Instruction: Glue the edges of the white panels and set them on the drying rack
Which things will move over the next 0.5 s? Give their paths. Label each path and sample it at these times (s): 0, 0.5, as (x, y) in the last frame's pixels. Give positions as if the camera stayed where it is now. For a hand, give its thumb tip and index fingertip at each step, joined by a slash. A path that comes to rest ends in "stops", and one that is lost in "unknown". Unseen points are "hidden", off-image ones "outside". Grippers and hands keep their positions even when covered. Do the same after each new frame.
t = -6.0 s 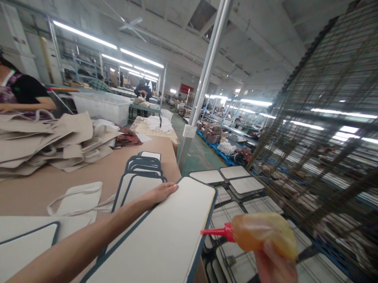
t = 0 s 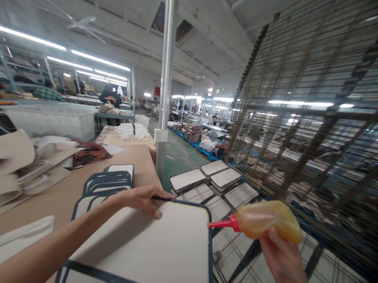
yellow glue bottle with red nozzle: (265, 221) (269, 230)
right hand: (268, 223)/(270, 213) (275, 235)/(275, 216)

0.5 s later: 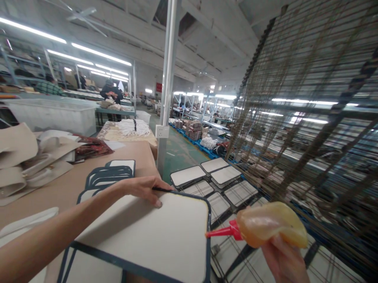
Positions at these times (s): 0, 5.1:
white panel with dark blue border: (145, 232) (158, 216)
left hand: (161, 209)/(176, 200) (163, 185)/(164, 184)

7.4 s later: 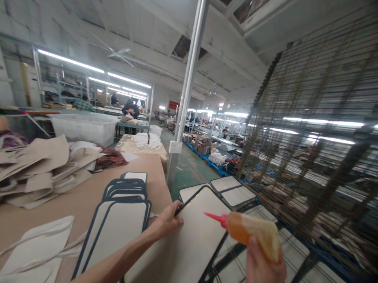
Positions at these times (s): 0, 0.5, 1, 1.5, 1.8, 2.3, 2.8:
white panel with dark blue border: (186, 244) (191, 251) (183, 246) (179, 240) (182, 249) (181, 249) (179, 243)
yellow glue bottle with red nozzle: (251, 232) (244, 215) (242, 229) (229, 252) (232, 234) (226, 245) (221, 258)
left hand: (180, 222)/(184, 209) (184, 231)/(191, 222) (178, 224)/(185, 213) (176, 220)/(179, 211) (178, 227)/(182, 219) (172, 232)/(179, 219) (170, 226)/(180, 212)
right hand: (250, 237)/(260, 234) (244, 213)/(256, 212) (242, 226)/(247, 220) (229, 254)/(241, 242) (230, 235)/(243, 225) unknown

